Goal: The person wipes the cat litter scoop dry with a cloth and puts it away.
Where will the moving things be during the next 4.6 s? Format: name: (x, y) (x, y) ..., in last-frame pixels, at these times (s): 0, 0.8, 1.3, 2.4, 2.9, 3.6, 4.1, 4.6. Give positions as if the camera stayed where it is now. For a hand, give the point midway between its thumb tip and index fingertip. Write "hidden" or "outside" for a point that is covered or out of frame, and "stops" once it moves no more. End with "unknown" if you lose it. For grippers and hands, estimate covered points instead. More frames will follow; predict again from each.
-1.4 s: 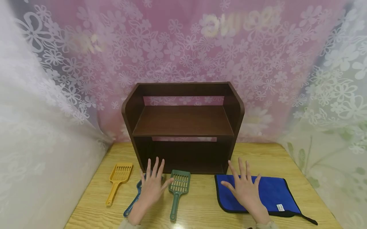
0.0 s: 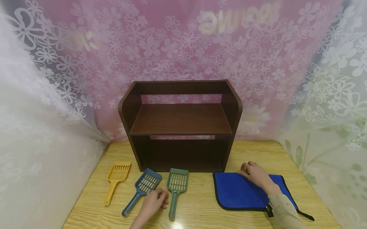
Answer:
green litter scoop: (177, 187) (176, 187) (174, 185) (172, 183) (175, 180) (182, 177) (190, 176) (201, 178)
blue cloth with black trim: (251, 192) (252, 192) (253, 192) (256, 179) (256, 178) (251, 174) (244, 179) (239, 171)
left hand: (172, 194) (179, 193) (177, 192) (174, 187) (175, 183) (182, 180) (189, 179) (199, 181)
right hand: (243, 172) (246, 178) (253, 177) (268, 161) (268, 160) (264, 155) (244, 156) (224, 153)

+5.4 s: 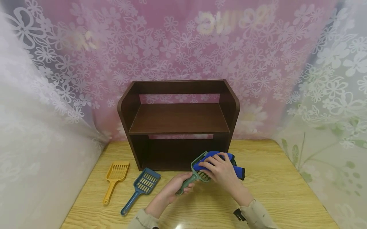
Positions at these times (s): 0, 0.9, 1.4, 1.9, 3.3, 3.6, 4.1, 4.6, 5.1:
green litter scoop: (198, 174) (198, 175) (200, 173) (200, 173) (196, 169) (194, 167) (192, 169) (196, 167) (202, 173)
blue cloth with black trim: (222, 164) (224, 165) (231, 167) (230, 166) (222, 162) (218, 160) (226, 183) (216, 184) (214, 185)
left hand: (199, 176) (201, 175) (201, 175) (202, 175) (198, 171) (195, 171) (191, 173) (195, 172) (200, 178)
right hand: (203, 167) (201, 165) (209, 156) (205, 161) (201, 169) (206, 170) (221, 159) (227, 157) (222, 154)

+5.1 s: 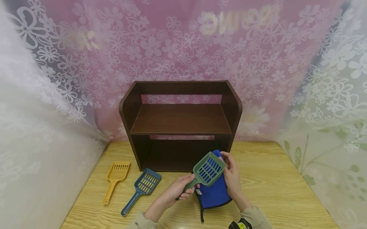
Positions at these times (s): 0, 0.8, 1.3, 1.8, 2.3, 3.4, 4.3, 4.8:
green litter scoop: (203, 174) (199, 171) (204, 179) (200, 184) (204, 187) (199, 177) (196, 166) (197, 166)
blue cloth with black trim: (215, 186) (217, 189) (221, 190) (227, 183) (228, 186) (227, 184) (208, 190) (201, 196)
left hand: (201, 179) (197, 176) (199, 181) (192, 184) (196, 186) (191, 179) (195, 170) (197, 171)
right hand: (223, 155) (225, 160) (227, 158) (219, 160) (207, 167) (220, 156) (219, 160) (215, 167)

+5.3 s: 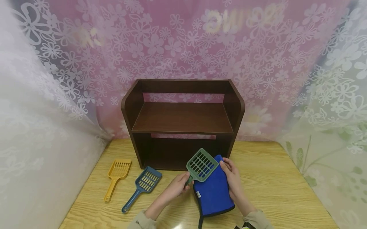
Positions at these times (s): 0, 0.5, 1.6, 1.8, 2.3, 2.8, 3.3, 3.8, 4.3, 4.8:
green litter scoop: (198, 171) (191, 174) (168, 157) (163, 148) (155, 127) (154, 115) (153, 112) stops
blue cloth with black trim: (214, 189) (221, 181) (228, 183) (227, 183) (228, 183) (226, 183) stops
left hand: (195, 177) (189, 180) (166, 163) (161, 155) (152, 134) (151, 118) (151, 114) (151, 112) (143, 115) (134, 134)

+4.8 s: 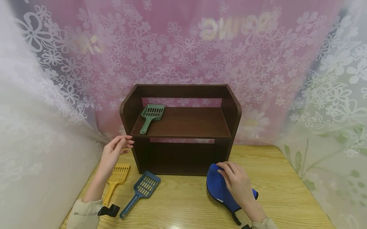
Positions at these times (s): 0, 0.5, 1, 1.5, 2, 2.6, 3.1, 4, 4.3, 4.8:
blue litter scoop: (143, 190) (143, 190) (143, 190) (142, 190) (142, 190) (148, 185) (159, 179) (175, 168) (180, 168) (190, 174)
blue cloth with black trim: (222, 188) (220, 188) (220, 190) (219, 189) (220, 189) (220, 190) (220, 189) (222, 184) (225, 177) (221, 174)
left hand: (133, 138) (132, 163) (133, 184) (141, 190) (144, 193) (151, 188) (161, 181) (176, 172) (181, 172) (192, 177)
right hand: (221, 167) (219, 168) (219, 169) (218, 169) (218, 169) (219, 169) (219, 168) (221, 163) (224, 156) (215, 150)

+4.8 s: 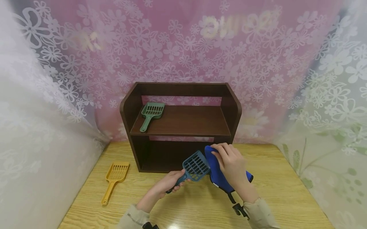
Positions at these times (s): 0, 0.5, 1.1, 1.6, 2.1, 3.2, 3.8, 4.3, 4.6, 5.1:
blue litter scoop: (191, 172) (195, 169) (200, 168) (200, 171) (197, 167) (191, 167) (200, 170) (205, 175) (197, 169) (202, 173)
blue cloth with black trim: (221, 172) (220, 165) (227, 165) (228, 166) (222, 164) (222, 183) (214, 187) (212, 185) (214, 187) (216, 188)
left hand: (191, 175) (197, 172) (202, 171) (203, 174) (199, 172) (190, 172) (199, 174) (201, 180) (195, 174) (198, 177)
right hand: (215, 148) (201, 161) (207, 156) (208, 157) (201, 169) (223, 157) (225, 156) stops

